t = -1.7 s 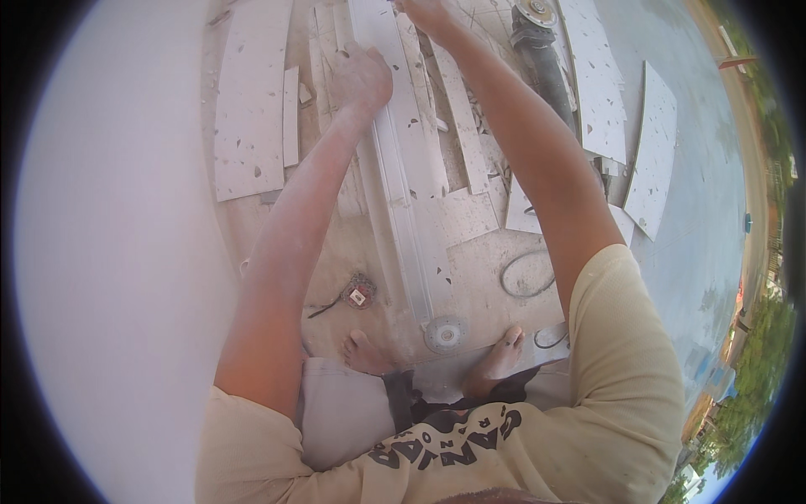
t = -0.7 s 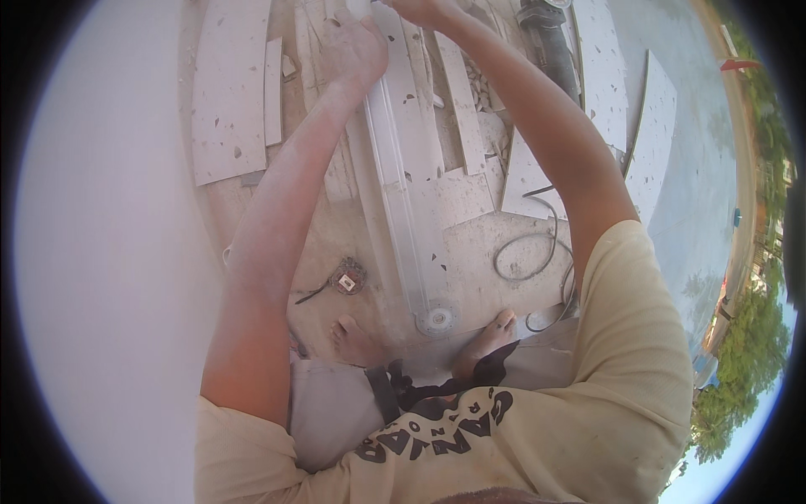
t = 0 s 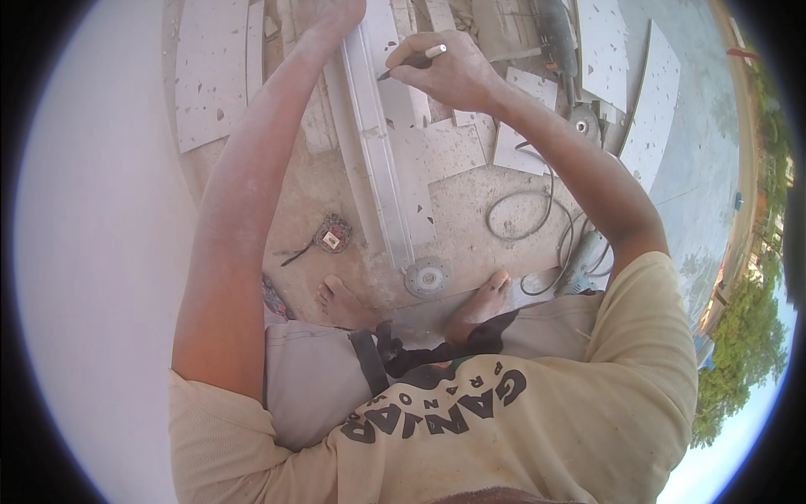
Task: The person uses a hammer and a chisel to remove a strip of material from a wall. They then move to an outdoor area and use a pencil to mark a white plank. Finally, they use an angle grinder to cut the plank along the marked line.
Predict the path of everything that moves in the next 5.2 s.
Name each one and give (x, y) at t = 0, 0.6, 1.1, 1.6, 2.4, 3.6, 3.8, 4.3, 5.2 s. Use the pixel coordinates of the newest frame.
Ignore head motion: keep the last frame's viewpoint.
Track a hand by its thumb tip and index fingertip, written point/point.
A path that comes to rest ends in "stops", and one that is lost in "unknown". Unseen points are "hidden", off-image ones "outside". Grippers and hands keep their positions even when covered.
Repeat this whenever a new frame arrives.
long metal straightedge: (358, 69) (342, 65) (353, 56) (363, 68) (364, 95) (366, 95) (366, 94) (358, 79) (300, 60)
black marker pen with white end: (412, 62) outside outside (417, 105) (440, 263) (425, 211) (421, 193) (409, 92) (449, 275)
right hand: (398, 70)/(396, 70) outside outside (402, 109)/(403, 106) (431, 258)/(425, 253) (415, 222)/(419, 217) (412, 202)/(416, 196) (390, 102)/(390, 97) (442, 273)/(445, 254)

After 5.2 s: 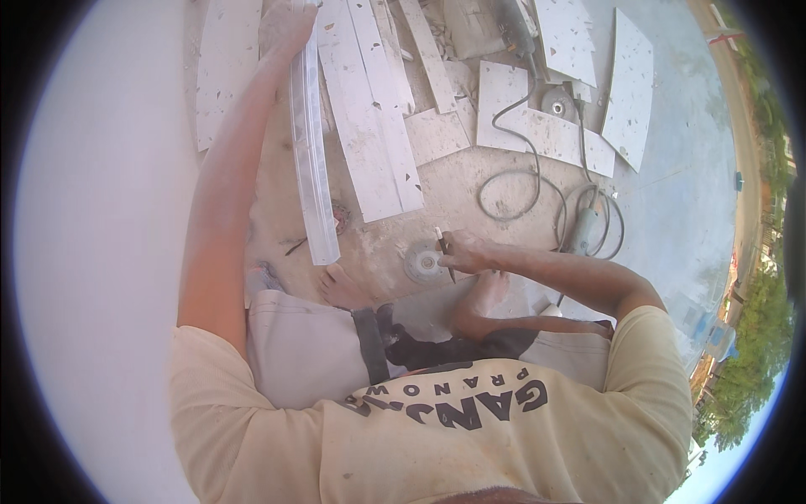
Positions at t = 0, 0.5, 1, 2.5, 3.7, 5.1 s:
long metal straightedge: (304, 69) (242, 89) (233, 110) (235, 76) stops
white speckled tile plank: (360, 82) (360, 82) (381, 71) outside (377, 24) (385, 19)
black angle grinder: (513, 20) (513, 20) (513, 20) (520, 23) (566, 74) (493, 106)
left hand: (312, 7)/(295, 12) (249, 73)/(233, 79) (265, 52)/(247, 43) outside outside (459, 202)/(457, 167)
right hand: (440, 260)/(443, 244) (412, 178)/(410, 182) (461, 151)/(455, 158) (510, 32)/(515, 31) (547, 104)/(553, 84) (475, 108)/(487, 101)

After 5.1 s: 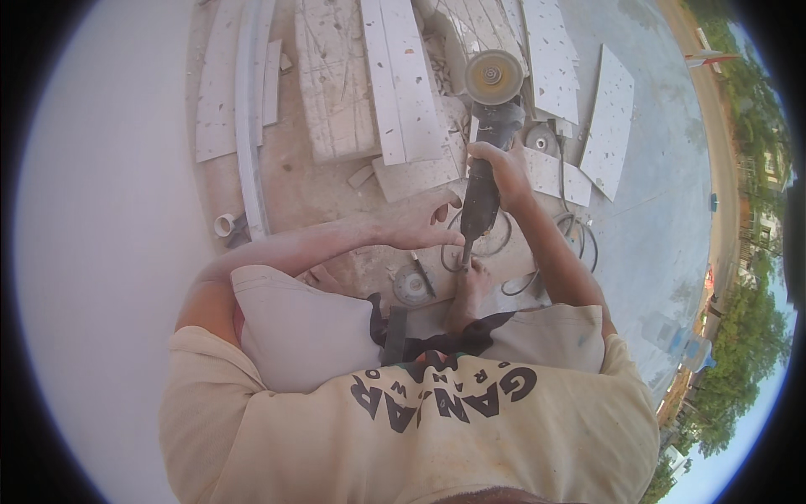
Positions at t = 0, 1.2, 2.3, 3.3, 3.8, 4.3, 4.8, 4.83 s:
white speckled tile plank: (397, 53) (398, 71) (399, 74) (399, 73) (399, 73) stops
black angle grinder: (489, 145) (473, 206) (468, 214) (467, 214) (465, 207) (463, 197) (461, 188) (461, 187)
left hand: (451, 230)/(450, 197) (382, 130)/(374, 77) (384, 131)/(375, 78) unknown
right hand: (472, 145)/(482, 138) (458, 220)/(482, 197) (451, 232)/(480, 208) (451, 231)/(479, 210) (450, 225)/(477, 203) (448, 215)/(473, 197) (447, 206)/(471, 188) (447, 205)/(471, 187)

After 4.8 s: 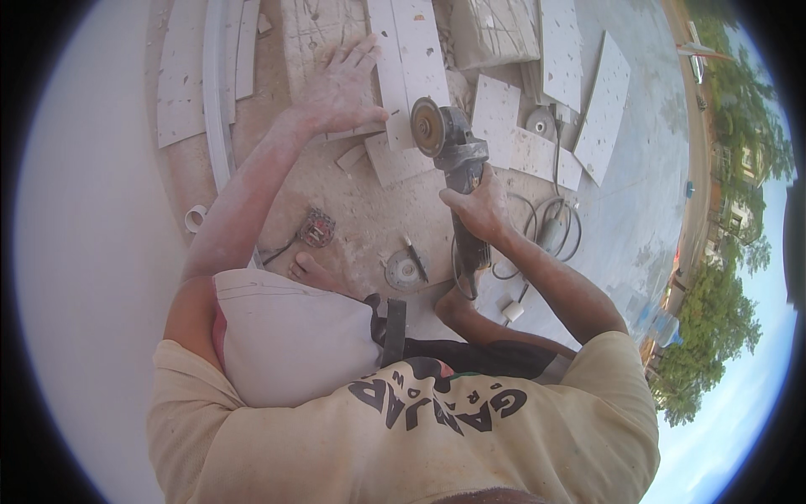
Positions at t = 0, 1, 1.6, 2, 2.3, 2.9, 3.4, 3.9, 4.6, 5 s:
white speckled tile plank: (403, 38) hidden hidden (402, 30) (400, 27) (401, 26) (400, 23) stops
black angle grinder: (463, 173) (462, 154) (461, 140) (460, 131) (459, 123) (456, 110) (454, 100) (451, 90) (447, 75) (448, 64)
right hand: (449, 193)/(472, 171) (446, 174)/(473, 155) (445, 161)/(472, 142) (444, 152)/(470, 135) (446, 146)/(470, 130) (440, 133)/(466, 118) (437, 120)/(461, 105) (437, 111)/(457, 95) (432, 94)/(459, 78) (430, 82)/(457, 68)

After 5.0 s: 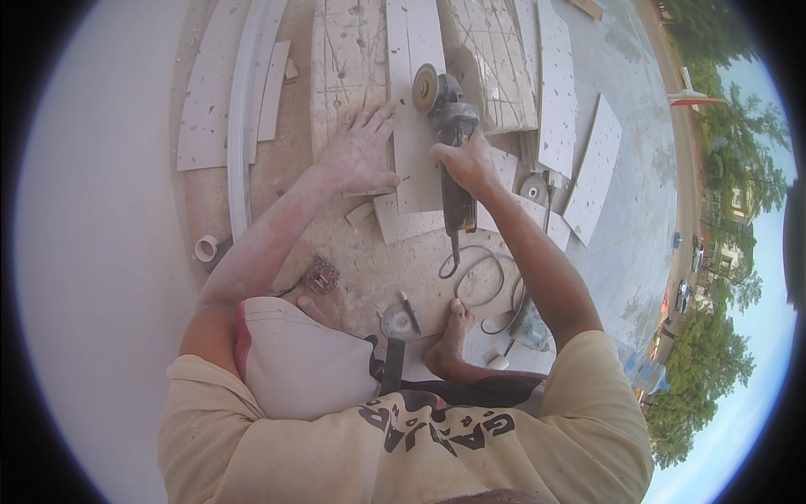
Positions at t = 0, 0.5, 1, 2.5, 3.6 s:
black angle grinder: (455, 132) (453, 117) (451, 104) (449, 66) (445, 44)
right hand: (438, 150)/(462, 136) (435, 135)/(462, 127) (431, 122)/(462, 114) (433, 76)/(448, 81) (427, 52)/(442, 58)

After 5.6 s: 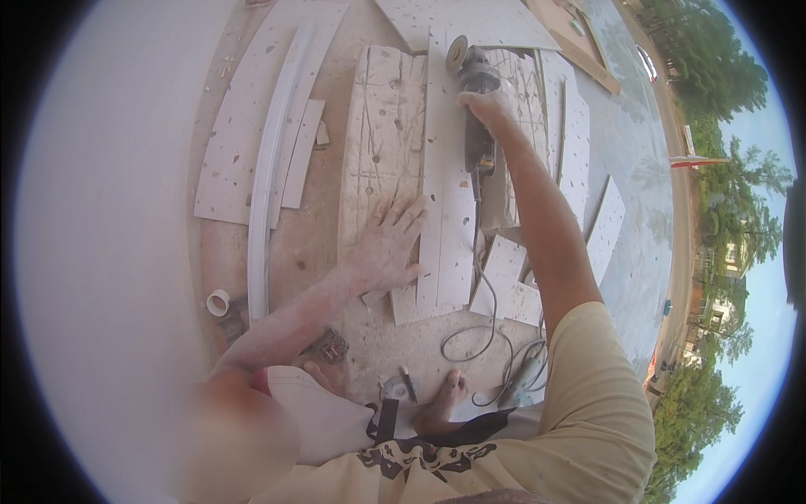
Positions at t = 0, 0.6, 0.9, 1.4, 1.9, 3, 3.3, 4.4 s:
black angle grinder: (479, 94) (477, 86) (478, 82) (479, 76) (477, 70) (474, 61) (476, 58) (477, 79)
right hand: (460, 99)/(475, 104) (462, 90)/(477, 95) (460, 85)/(475, 92) (460, 78)/(476, 83) (460, 74)/(477, 77) (458, 62)/(469, 51) (458, 59)/(469, 45) (461, 82)/(472, 86)

